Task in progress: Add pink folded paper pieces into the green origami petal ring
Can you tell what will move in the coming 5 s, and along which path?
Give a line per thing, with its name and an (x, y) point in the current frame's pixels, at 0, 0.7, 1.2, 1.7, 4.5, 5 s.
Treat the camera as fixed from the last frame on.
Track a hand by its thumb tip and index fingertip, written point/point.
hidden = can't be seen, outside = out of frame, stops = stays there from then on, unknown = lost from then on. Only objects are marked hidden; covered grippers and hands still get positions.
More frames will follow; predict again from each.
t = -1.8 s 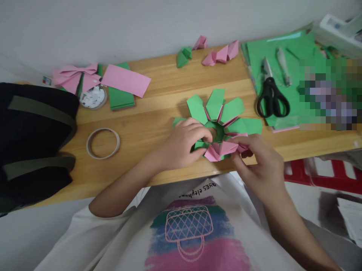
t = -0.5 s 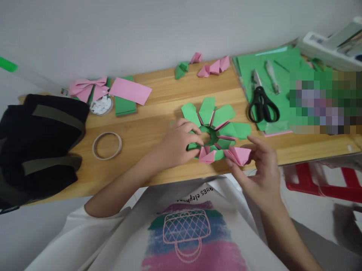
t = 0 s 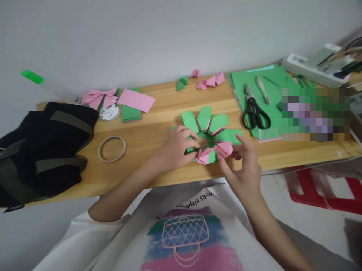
green origami petal ring: (204, 140) (195, 139) (189, 136) (189, 135) (191, 130) (191, 130)
pink folded paper piece: (204, 156) (199, 153) (190, 151) (193, 155) (197, 158) (197, 158)
pink folded paper piece: (224, 149) (212, 141) (206, 136) (207, 137) (222, 143) (222, 143)
left hand: (199, 152)/(200, 152) (188, 149)/(189, 148) (181, 147)/(180, 142) (185, 153)/(181, 142) (182, 146)/(188, 148) (181, 146)/(188, 147)
right hand: (219, 155)/(235, 134) (212, 148)/(220, 129) (204, 141)/(208, 122) (204, 141)/(207, 122) (317, 131)/(321, 120) (321, 134)/(324, 120)

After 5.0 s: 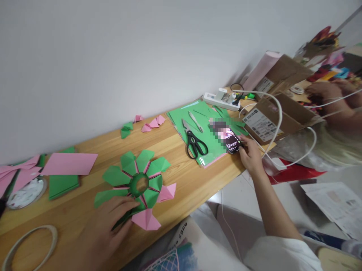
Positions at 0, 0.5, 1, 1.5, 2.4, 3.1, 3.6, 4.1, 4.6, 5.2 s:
right hand: (239, 146)/(238, 136) (237, 147)/(236, 136) (233, 145)/(232, 137) (238, 146)/(234, 135) (234, 144)/(232, 136) (232, 144)/(233, 135) (229, 142)/(230, 132) (242, 149)/(237, 137) (236, 144)/(234, 135) (235, 144)/(233, 136)

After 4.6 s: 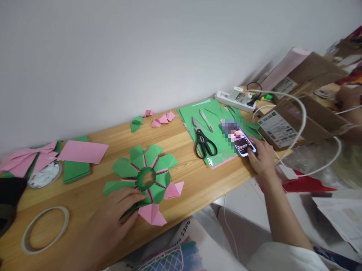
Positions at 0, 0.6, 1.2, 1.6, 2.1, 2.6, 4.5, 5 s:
right hand: (248, 147)/(247, 138) (247, 147)/(245, 139) (244, 148)/(244, 138) (249, 149)/(247, 140) (252, 149)/(250, 142) (256, 146)/(257, 134) (228, 138)/(235, 129) (233, 141)/(243, 133)

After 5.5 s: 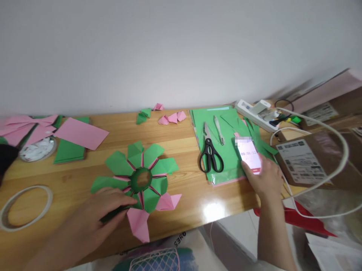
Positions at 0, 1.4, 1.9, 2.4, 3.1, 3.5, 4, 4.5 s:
green origami petal ring: (141, 179) (133, 187) (134, 188) (134, 186) (125, 173) (124, 165) (126, 165) (131, 183)
pink folded paper piece: (139, 224) (139, 224) (139, 222) (143, 220) (135, 202) (142, 194) (144, 198) (140, 226)
left hand: (124, 207)/(137, 205) (125, 208)/(137, 206) (126, 208)/(138, 205) (128, 204)/(139, 203) (130, 199)/(134, 188) (123, 186)/(124, 188) (124, 185)/(124, 189) (130, 204)/(126, 204)

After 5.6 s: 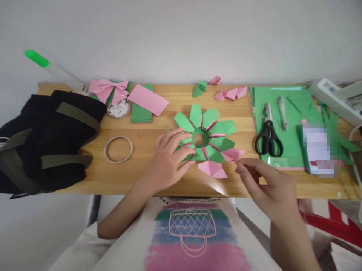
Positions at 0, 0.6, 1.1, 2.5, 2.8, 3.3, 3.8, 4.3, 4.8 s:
green origami petal ring: (200, 139) (201, 138) (202, 133) (200, 155) (199, 153) (198, 155) (192, 155) (189, 154) (189, 154)
pink folded paper piece: (213, 169) (216, 163) (216, 153) (229, 189) (229, 186) (229, 179) (226, 169) (223, 164) (221, 163)
pink folded paper piece: (233, 154) (233, 154) (233, 154) hidden (243, 178) (242, 168) (233, 155) (226, 148) (225, 146)
left hand: (192, 159)/(193, 155) (207, 158)/(202, 161) (204, 155)/(209, 150) (215, 174)/(215, 176) (213, 172)/(214, 174) (212, 177)/(211, 180) (211, 173)/(210, 174) (204, 177)/(211, 171) (203, 175)/(211, 171)
right hand: (238, 167)/(237, 165) (210, 172)/(214, 155) (216, 153)/(211, 147) (213, 194)/(230, 177) (223, 192)/(238, 181) (217, 182)/(240, 174) (222, 173)/(239, 164) (219, 167)/(235, 156) (217, 166)/(232, 152)

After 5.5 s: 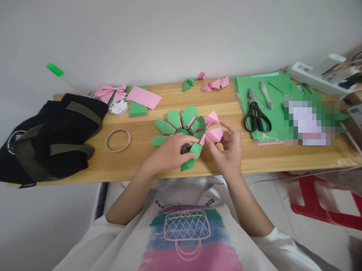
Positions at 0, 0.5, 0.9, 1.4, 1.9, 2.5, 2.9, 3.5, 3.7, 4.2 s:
green origami petal ring: (181, 136) (181, 136) (196, 128) (191, 121) (190, 125) (194, 125) stops
pink folded paper piece: (213, 135) (211, 137) (216, 146) (207, 141) (208, 147) (211, 146) (211, 147) (210, 148) (209, 148) (207, 149)
pink folded paper piece: (212, 118) (211, 120) (229, 131) (221, 129) stops
left hand: (194, 153)/(201, 144) (192, 147)/(201, 144) (195, 143)/(203, 147) (195, 135)/(196, 139) (201, 150)/(202, 150) (201, 154)/(207, 150) (202, 151)/(206, 146) stops
right hand: (208, 140)/(219, 123) (206, 141)/(215, 123) (208, 144)/(221, 129) (199, 143)/(215, 123) (209, 151)/(209, 147) (213, 149)/(209, 147) (215, 150)/(212, 148) (214, 150)/(210, 150) (212, 152)/(209, 151) (208, 155)/(207, 149)

